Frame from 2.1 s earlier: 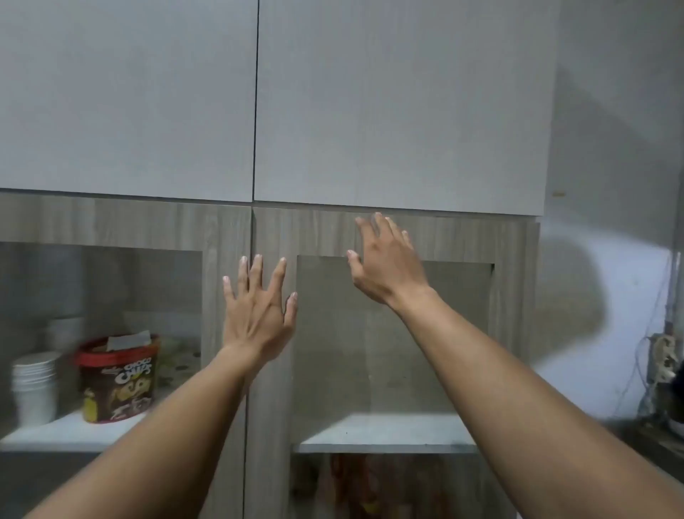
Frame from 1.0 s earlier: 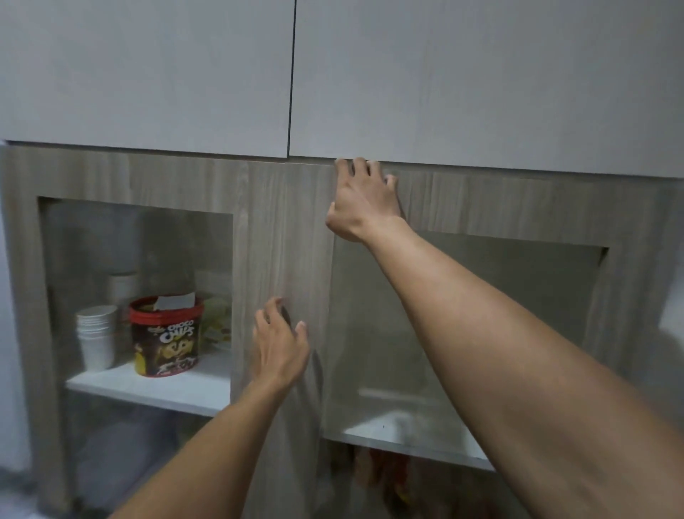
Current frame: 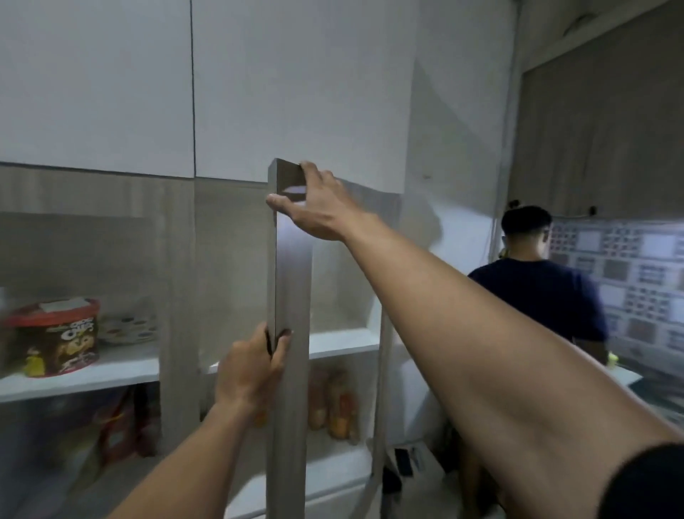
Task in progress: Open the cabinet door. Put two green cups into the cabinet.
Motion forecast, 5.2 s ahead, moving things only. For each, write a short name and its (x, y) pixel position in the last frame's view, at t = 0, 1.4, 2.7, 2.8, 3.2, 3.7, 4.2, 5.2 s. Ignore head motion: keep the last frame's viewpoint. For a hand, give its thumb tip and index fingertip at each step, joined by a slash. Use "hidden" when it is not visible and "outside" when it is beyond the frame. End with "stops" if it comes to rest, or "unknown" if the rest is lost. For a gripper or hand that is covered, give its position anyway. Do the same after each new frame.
glass-panelled cabinet door: (331, 375) (458, 370) (477, 353) stops
left hand: (288, 333)/(268, 351) (666, 352)/(606, 284) (352, 315)/(337, 278) (310, 322)/(294, 287) (146, 349)/(122, 318) outside outside outside
right hand: (269, 196)/(303, 160) (667, 243)/(667, 194) (415, 278)/(416, 243) (365, 290)/(371, 253) (203, 318)/(210, 283) outside outside outside

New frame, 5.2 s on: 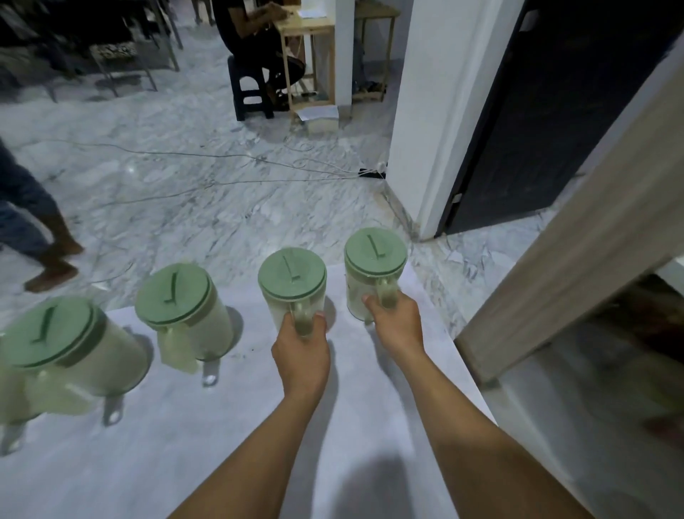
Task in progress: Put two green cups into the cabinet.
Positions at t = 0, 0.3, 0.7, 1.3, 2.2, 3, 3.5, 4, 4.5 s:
green lidded cup: (293, 290) (293, 286) (279, 268) (247, 333) hidden hidden hidden hidden hidden
left hand: (314, 315)/(315, 320) (308, 311)/(307, 320) (284, 302)/(283, 311) unknown

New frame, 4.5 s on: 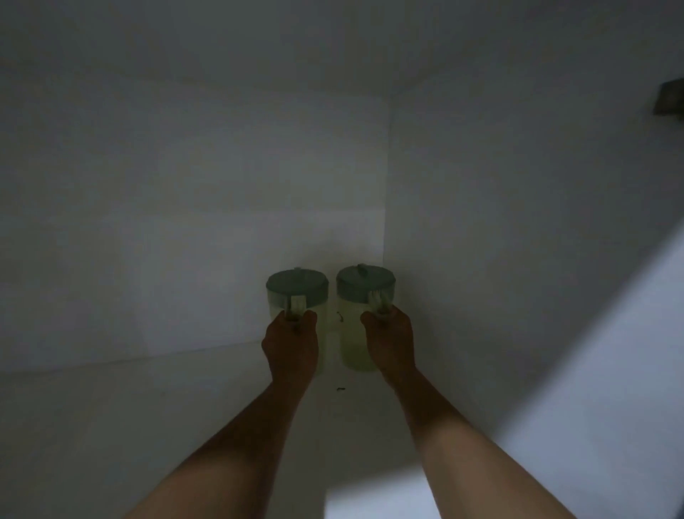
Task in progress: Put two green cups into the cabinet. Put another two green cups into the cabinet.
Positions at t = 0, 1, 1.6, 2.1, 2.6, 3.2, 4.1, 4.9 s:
green lidded cup: (298, 318) (306, 306) stops
left hand: (311, 311)/(311, 324) (334, 321)/(276, 297) outside unknown
right hand: (365, 317)/(370, 322) (375, 320)/(414, 297) outside/(380, 432) unknown

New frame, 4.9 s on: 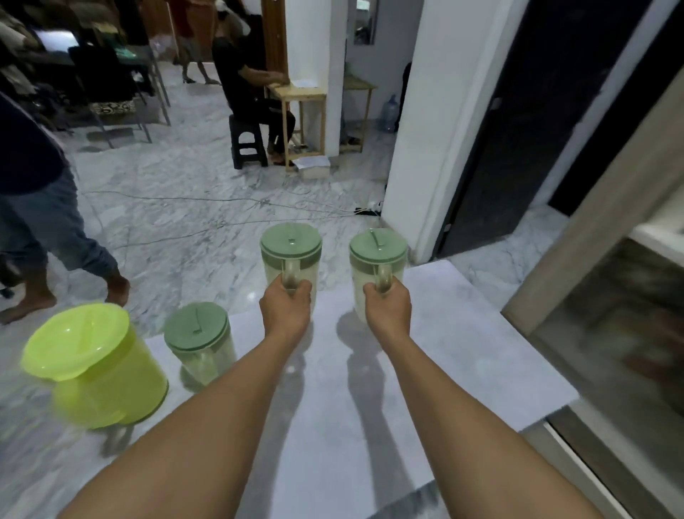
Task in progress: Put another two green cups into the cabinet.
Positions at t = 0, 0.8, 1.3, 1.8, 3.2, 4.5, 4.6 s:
green lidded cup: (292, 268) outside hidden hidden hidden outside outside
left hand: (304, 284)/(304, 291) outside unknown

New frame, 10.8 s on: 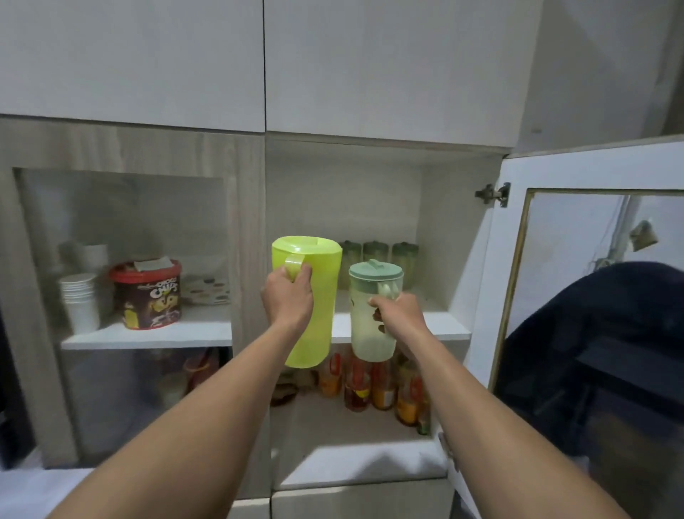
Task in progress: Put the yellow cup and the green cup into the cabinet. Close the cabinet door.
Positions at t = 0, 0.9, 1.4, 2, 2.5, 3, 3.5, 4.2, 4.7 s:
glass-panelled cabinet door: (588, 353) (588, 353) (588, 353) (588, 353) (588, 353) (609, 387) (666, 324) outside (623, 429)
green lidded cup: (375, 310) (367, 274) (363, 268) (359, 265) hidden hidden hidden hidden hidden
yellow lidded pitcher cup: (306, 300) (327, 268) (331, 262) (328, 262) (328, 262) hidden hidden hidden hidden
left hand: (304, 259)/(301, 287) (327, 249)/(329, 261) (331, 246)/(331, 257) (348, 234)/(332, 226) (416, 231)/(409, 219) (676, 177)/(656, 156) outside outside outside
right hand: (372, 300)/(373, 300) (364, 271)/(364, 275) (357, 268)/(359, 275) (370, 265)/(385, 258) (446, 263)/(457, 246) outside outside outside outside

